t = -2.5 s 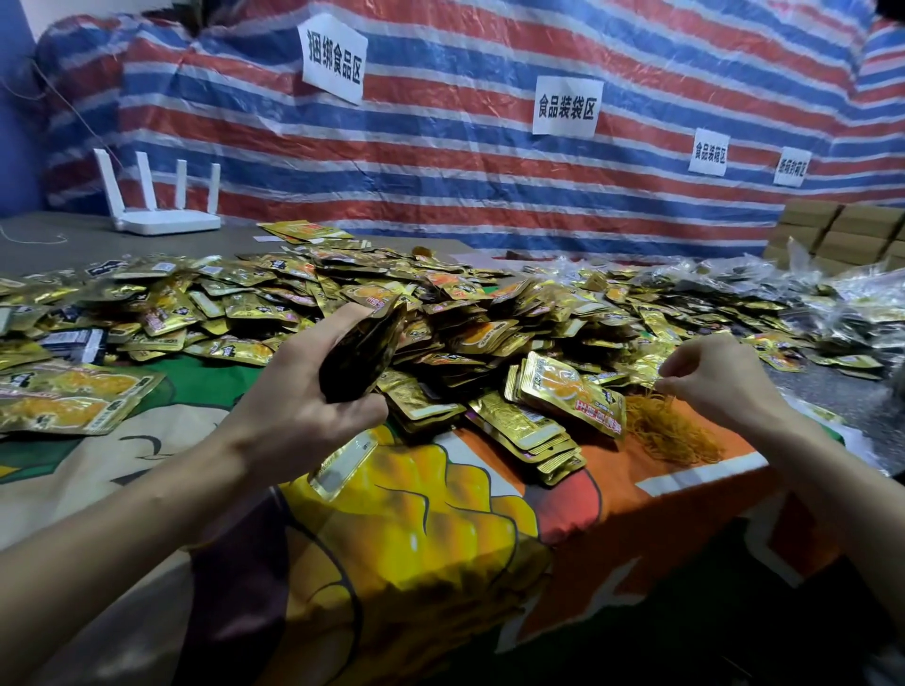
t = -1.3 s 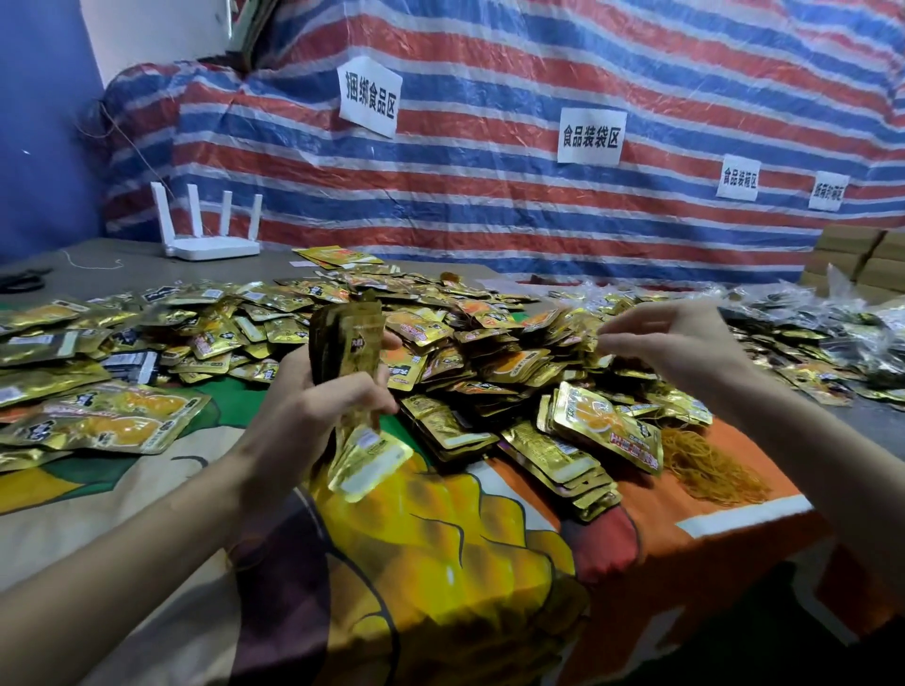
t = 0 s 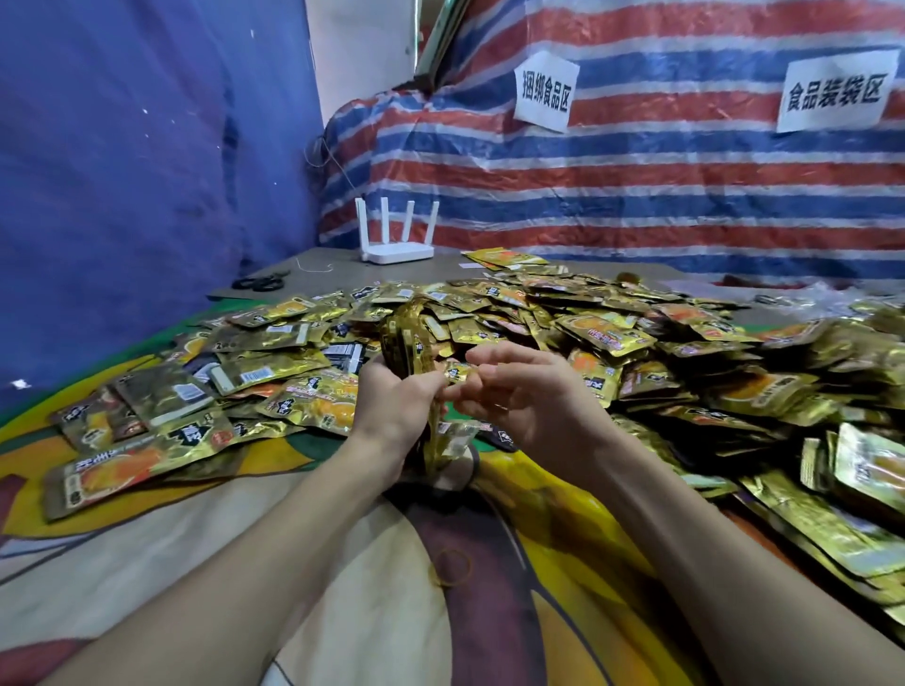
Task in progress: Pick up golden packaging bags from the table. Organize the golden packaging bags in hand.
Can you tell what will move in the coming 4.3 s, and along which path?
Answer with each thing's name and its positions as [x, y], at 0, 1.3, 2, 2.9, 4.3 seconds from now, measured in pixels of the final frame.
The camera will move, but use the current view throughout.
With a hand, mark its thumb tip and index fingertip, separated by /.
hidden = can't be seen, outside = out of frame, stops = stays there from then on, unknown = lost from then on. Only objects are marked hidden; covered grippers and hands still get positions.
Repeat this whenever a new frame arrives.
stack of golden snack packets: [414, 379] [418, 370] [428, 370] [451, 377] [464, 386]
left hand: [442, 377]/[439, 375] [452, 356]/[447, 333] [443, 331]/[463, 342] [464, 350]/[486, 377] [485, 354]/[423, 335]
right hand: [472, 380]/[466, 364] [429, 447]/[454, 356] [429, 426]/[462, 333] [441, 410]/[481, 359] [475, 415]/[468, 397]

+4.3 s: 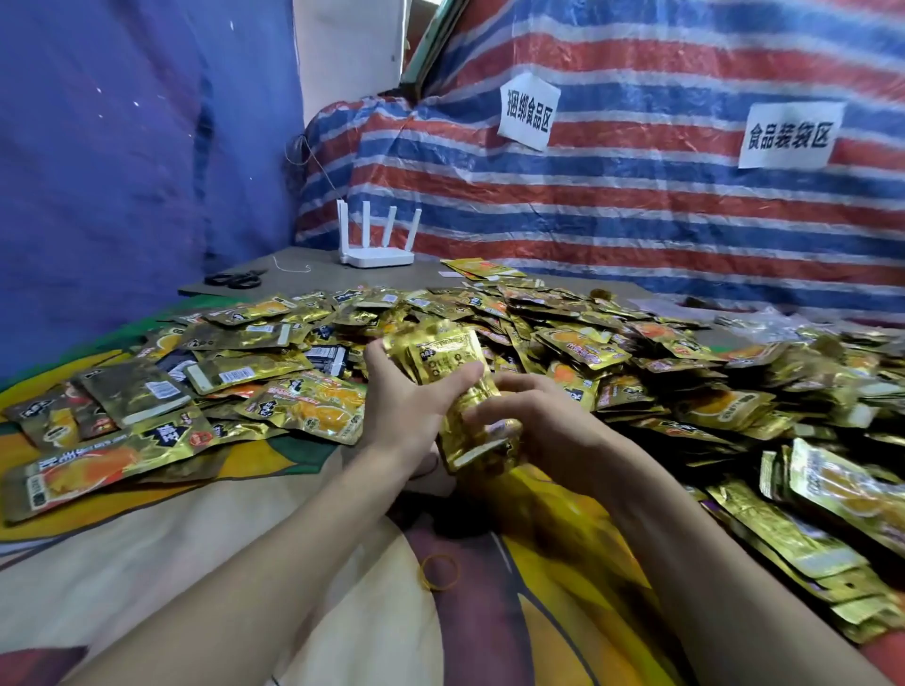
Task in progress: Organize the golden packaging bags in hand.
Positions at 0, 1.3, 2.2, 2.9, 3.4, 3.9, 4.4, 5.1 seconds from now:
stack of golden snack packets: [455, 393] [621, 332] [611, 335] stops
stack of golden packets with orange print: hidden [327, 393] [332, 407] [383, 380] [399, 375] [259, 381] [271, 413] [317, 453]
black snack packet: hidden [505, 427] [460, 422] [490, 457] [447, 380] [422, 389] [418, 393] [470, 379]
left hand: [475, 362]/[413, 341] [545, 359]/[543, 358] [295, 438]/[361, 376] [367, 418]/[387, 348] [377, 399]/[382, 378] [303, 400]/[279, 360] [306, 430]/[274, 400] [358, 462]/[335, 405]
right hand: [465, 422]/[456, 403] [617, 317]/[635, 310] [466, 460]/[463, 436] [520, 477]/[485, 430] [446, 403]/[467, 383] [427, 403]/[436, 375] [419, 407]/[425, 384] [460, 376]/[467, 348]

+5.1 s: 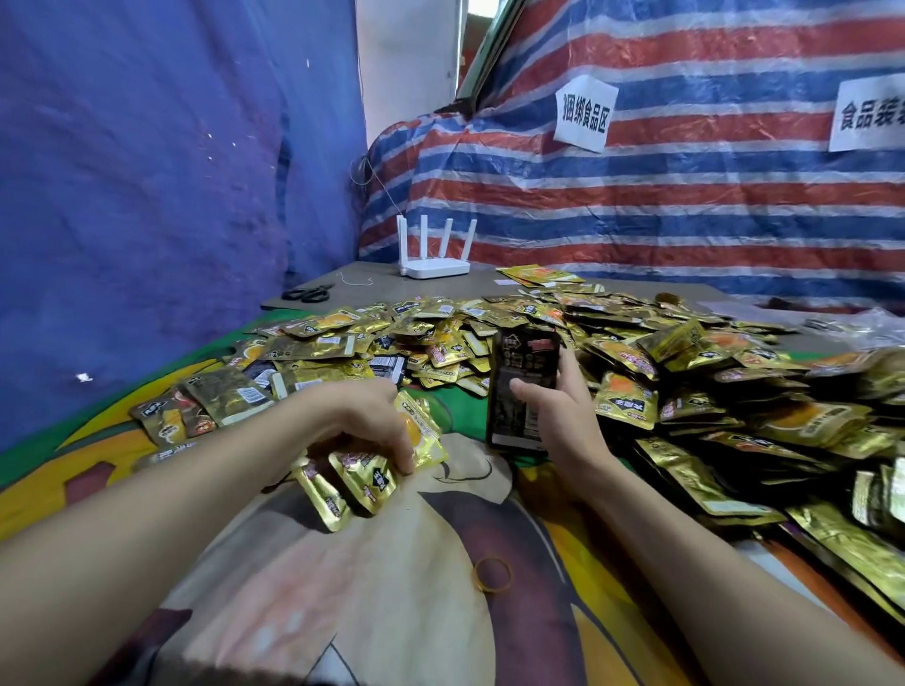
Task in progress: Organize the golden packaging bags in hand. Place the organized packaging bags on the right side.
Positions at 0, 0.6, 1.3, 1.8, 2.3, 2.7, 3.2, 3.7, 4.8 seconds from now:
stack of golden packets with orange print: [379, 455] [481, 384] [506, 415] [497, 408] [511, 417] [569, 430] [847, 490] [868, 515] [592, 407]
left hand: [416, 466]/[395, 412] [513, 356]/[479, 332] [530, 448]/[513, 378] [528, 417]/[512, 380] [542, 456]/[532, 411] [587, 463]/[564, 404] [795, 525]/[783, 455] [809, 547]/[775, 463] [608, 429]/[606, 389]
right hand: [514, 385]/[521, 358] [515, 390]/[505, 358] [549, 340]/[510, 351] [526, 350]/[500, 369] [528, 345]/[493, 376] [674, 396]/[670, 408] outside outside [737, 373]/[740, 377]

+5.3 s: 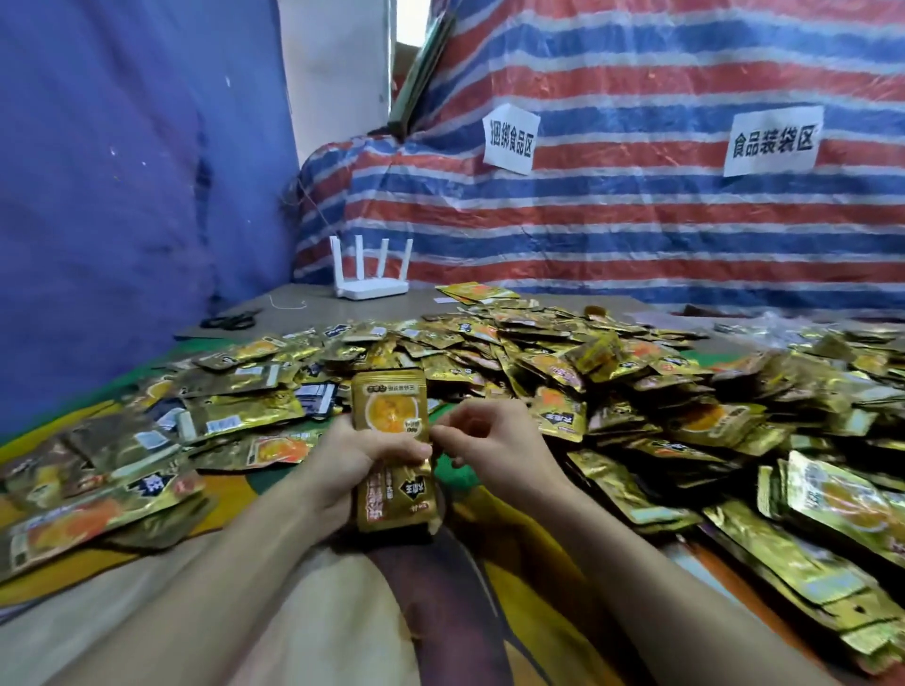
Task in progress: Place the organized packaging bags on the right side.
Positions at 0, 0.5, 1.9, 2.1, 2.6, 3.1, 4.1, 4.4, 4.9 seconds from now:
stack of golden packets with orange print: [393, 450] [391, 451] [376, 403] [375, 403] [400, 414] [419, 417] [548, 383] [537, 383] [559, 401]
left hand: [431, 465]/[432, 441] [426, 461]/[434, 441] [416, 384]/[408, 392] [405, 377]/[399, 378] [400, 381]/[390, 395] [416, 397]/[406, 404] [467, 443]/[467, 444] [461, 444]/[461, 445] [318, 457]/[294, 380]
right hand: [431, 430]/[431, 436] [462, 435]/[457, 442] [385, 458]/[398, 396] [374, 465]/[398, 400] [401, 466]/[422, 399] [393, 449]/[428, 419] [555, 385]/[576, 366] [531, 390]/[555, 373] [325, 465]/[334, 392]

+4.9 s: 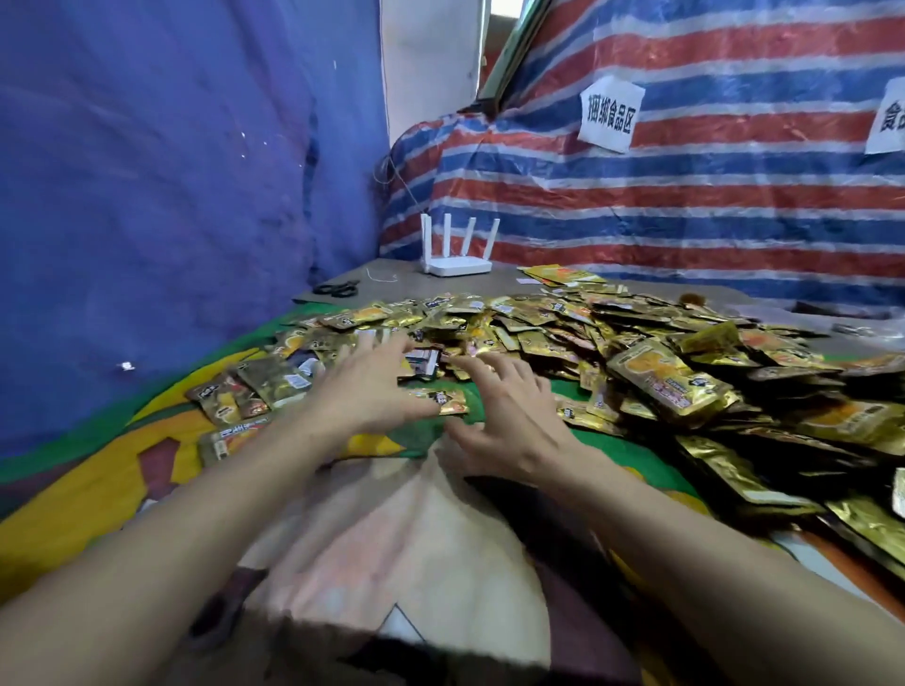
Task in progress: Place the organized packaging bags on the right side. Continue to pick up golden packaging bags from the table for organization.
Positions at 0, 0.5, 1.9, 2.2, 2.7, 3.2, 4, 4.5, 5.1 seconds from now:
stack of golden snack packets: hidden [296, 422] [463, 355] [508, 389] [498, 394] [473, 395] [393, 350] [436, 378] [536, 414]
left hand: [440, 408]/[417, 340] [255, 456]/[303, 367] [462, 384]/[461, 373] [512, 406]/[505, 342] [527, 429]/[484, 348] [500, 419]/[484, 357] [431, 358]/[358, 280] [473, 344]/[419, 306] [598, 392]/[567, 344]
right hand: [445, 415]/[452, 353] [386, 416]/[393, 373] [514, 369]/[497, 372] [520, 369]/[505, 363] [530, 328]/[478, 341] [488, 388]/[467, 377] [419, 411]/[422, 383] [505, 377]/[501, 402] [532, 463]/[554, 404]

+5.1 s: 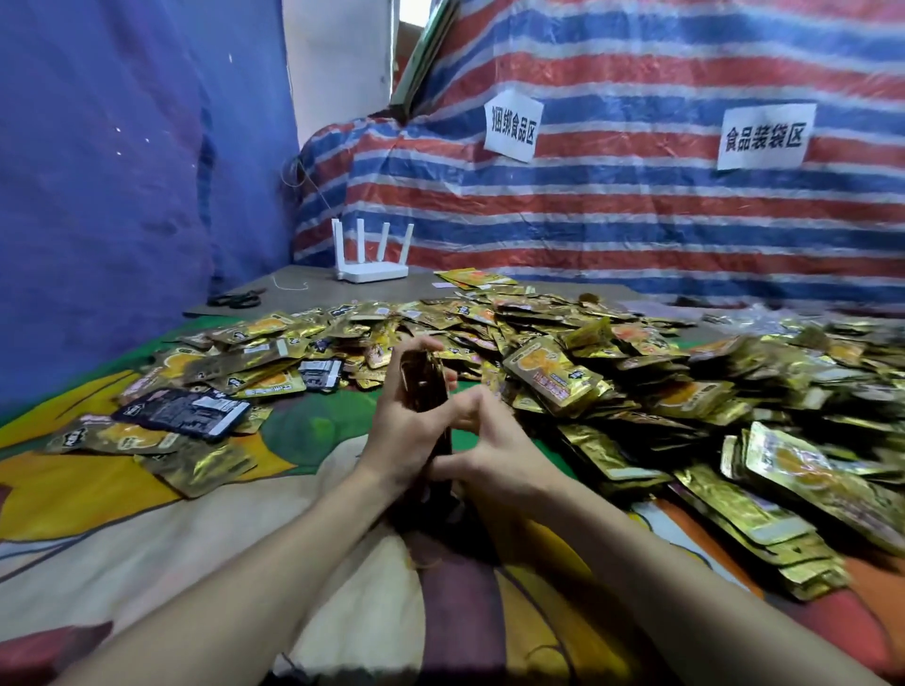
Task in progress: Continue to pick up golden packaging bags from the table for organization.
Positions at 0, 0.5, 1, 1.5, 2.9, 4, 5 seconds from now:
stack of golden snack packets: [426, 417] [447, 421] [465, 431] [473, 431] [448, 418] [422, 418] [422, 429]
left hand: [479, 391]/[450, 348] [491, 412]/[461, 343] [492, 429]/[511, 357] [497, 425]/[524, 358] [512, 410]/[481, 347] [446, 406]/[441, 338] [450, 402]/[452, 350]
right hand: [425, 466]/[447, 406] [432, 463]/[447, 408] [523, 476]/[535, 422] outside [532, 349]/[526, 348] [451, 411]/[449, 414] [491, 384]/[479, 386]

